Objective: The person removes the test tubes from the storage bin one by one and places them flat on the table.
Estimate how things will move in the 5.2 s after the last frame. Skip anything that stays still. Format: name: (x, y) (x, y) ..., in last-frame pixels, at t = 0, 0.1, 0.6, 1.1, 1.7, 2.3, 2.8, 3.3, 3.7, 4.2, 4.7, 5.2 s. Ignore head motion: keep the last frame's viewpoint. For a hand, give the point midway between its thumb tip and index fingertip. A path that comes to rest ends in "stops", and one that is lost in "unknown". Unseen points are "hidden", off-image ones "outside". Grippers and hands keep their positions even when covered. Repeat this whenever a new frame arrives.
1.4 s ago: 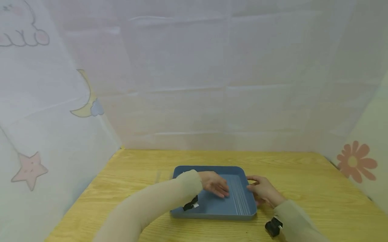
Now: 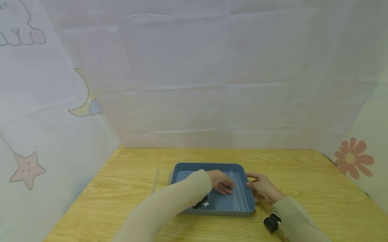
clear test tube: (234, 191) (233, 190) (224, 185) (213, 184) (207, 184) (196, 185) (187, 186) (181, 187) (175, 188) (168, 188) (161, 188) (156, 188)
left hand: (238, 186) (238, 186) (231, 176) (221, 172) (214, 171) (204, 172) (195, 174) (188, 175) (183, 176) (174, 178) (168, 177) (164, 177)

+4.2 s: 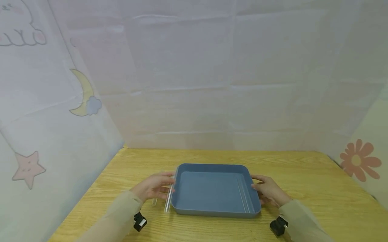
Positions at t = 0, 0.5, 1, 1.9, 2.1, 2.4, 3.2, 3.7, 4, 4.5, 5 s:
clear test tube: (172, 188) (165, 188) (160, 188) (155, 188) (153, 188) (151, 188) (149, 187) (148, 187) stops
left hand: (178, 178) (172, 177) (167, 177) (161, 178) (159, 177) (159, 178) (155, 177) stops

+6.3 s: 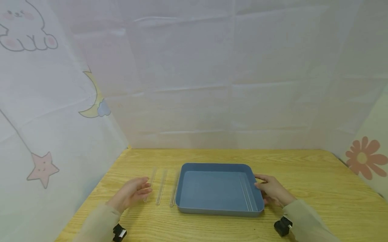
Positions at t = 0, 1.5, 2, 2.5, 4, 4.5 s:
left hand: (151, 180) (192, 183) (204, 185) (213, 184) (232, 180) (240, 182)

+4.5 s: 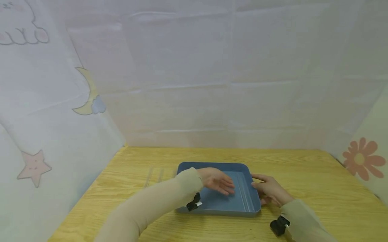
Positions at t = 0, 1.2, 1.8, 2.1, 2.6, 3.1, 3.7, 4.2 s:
clear test tube: (244, 194) (244, 194) (245, 192) (241, 190) (236, 184) (230, 184) (218, 187) (208, 189)
left hand: (237, 182) (249, 186) (248, 184) (245, 180) (243, 172) (237, 170) (226, 173) (215, 175)

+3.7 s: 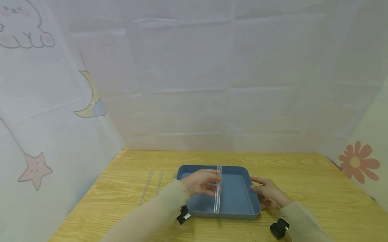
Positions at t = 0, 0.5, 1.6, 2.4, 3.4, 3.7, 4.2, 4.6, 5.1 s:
clear test tube: (218, 190) (208, 191) (187, 190) (169, 191) (154, 190) (151, 188) (146, 187) (142, 187) (135, 187)
left hand: (226, 176) (215, 178) (194, 177) (175, 178) (161, 176) (158, 176) (153, 175) (149, 175) (141, 176)

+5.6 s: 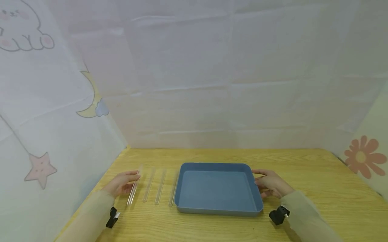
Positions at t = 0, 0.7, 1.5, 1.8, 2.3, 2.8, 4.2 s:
left hand: (142, 176) (144, 175) (146, 177) (143, 176) (135, 181) (132, 182) (152, 184)

